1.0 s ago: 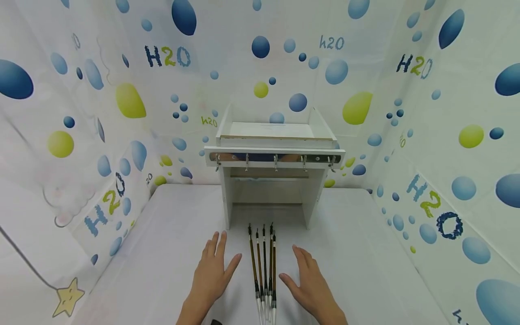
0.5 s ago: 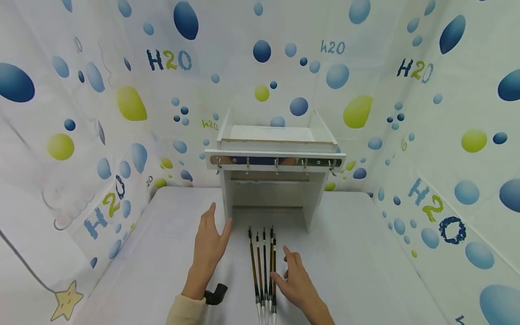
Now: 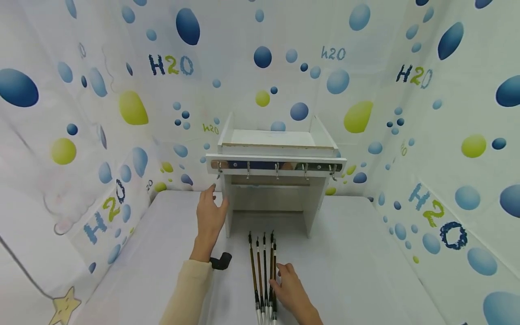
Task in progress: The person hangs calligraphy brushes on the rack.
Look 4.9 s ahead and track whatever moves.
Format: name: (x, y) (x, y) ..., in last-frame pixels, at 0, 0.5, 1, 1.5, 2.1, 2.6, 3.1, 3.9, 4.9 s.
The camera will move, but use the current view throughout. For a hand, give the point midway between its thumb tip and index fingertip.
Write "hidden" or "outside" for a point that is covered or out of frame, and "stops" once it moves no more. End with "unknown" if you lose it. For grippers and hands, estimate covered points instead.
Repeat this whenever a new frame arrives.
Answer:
reddish-brown calligraphy brush: (275, 283) (275, 283) (275, 282) (276, 282) (284, 271) (308, 242) (326, 234) (326, 226) (325, 211)
right hand: (267, 273) (267, 278) (269, 281) (269, 285) (278, 269) (301, 245) (320, 233) (321, 228) (316, 220)

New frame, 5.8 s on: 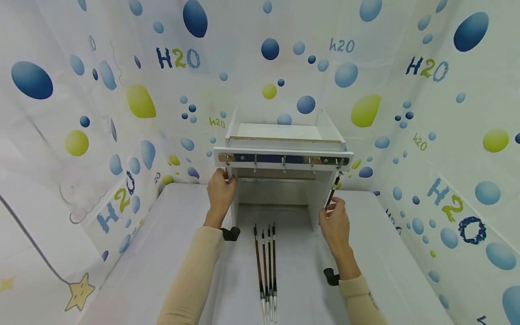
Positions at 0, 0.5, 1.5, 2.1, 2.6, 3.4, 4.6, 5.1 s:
dark brown calligraphy brush: (275, 270) (275, 270) (275, 270) (274, 271) (275, 268) (282, 248) (300, 227) (309, 225)
right hand: (321, 204) (295, 228) (271, 266) (267, 269) (268, 268) (275, 252) (292, 234) (300, 235)

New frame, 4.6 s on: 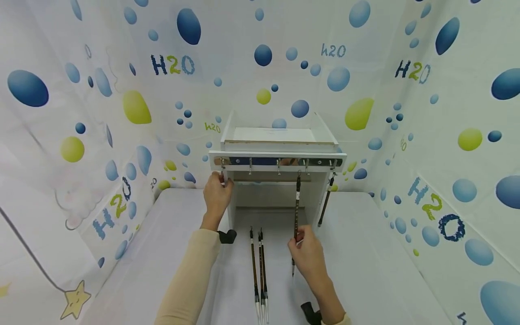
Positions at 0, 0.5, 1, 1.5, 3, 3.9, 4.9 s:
dark brown calligraphy brush: (296, 227) (304, 225) (305, 224) (303, 222) (300, 206) stops
right hand: (288, 235) (296, 236) (297, 235) (296, 233) (290, 218) (295, 202) (335, 157)

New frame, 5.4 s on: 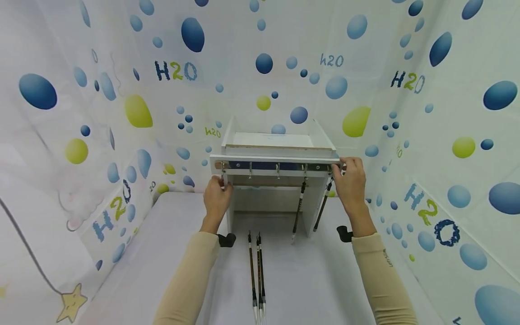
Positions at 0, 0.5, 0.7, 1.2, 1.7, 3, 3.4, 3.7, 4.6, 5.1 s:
golden-brown calligraphy brush: (253, 278) (253, 278) (253, 278) (253, 278) (255, 276) (257, 264) (261, 253) (266, 247) (275, 236) (275, 235)
left hand: (220, 183) (221, 183) (220, 189) (237, 236) (246, 254) (249, 241) (255, 234) (260, 230) (270, 217) (270, 216)

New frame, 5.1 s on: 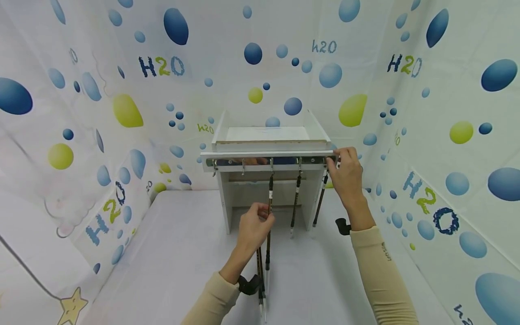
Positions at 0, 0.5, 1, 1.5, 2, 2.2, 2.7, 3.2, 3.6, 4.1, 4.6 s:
golden-brown calligraphy brush: (269, 233) (269, 232) (269, 229) (270, 230) (269, 227) (270, 225) (271, 217) (272, 213) stops
left hand: (264, 213) (263, 211) (263, 207) (264, 208) (264, 209) (266, 210) (266, 207) (267, 205) (267, 204) (252, 210) (245, 239)

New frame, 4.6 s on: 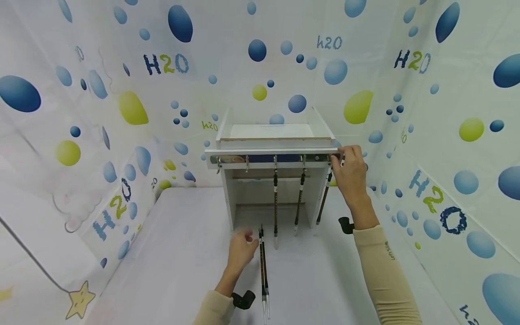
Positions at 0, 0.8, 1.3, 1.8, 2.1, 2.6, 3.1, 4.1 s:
reddish-brown calligraphy brush: (262, 274) (262, 274) (262, 274) (263, 274) (263, 273) (258, 268) (253, 254) (247, 230)
left hand: (249, 236) (255, 264) (256, 264) (257, 264) (257, 264) (252, 257) (248, 243) (243, 226)

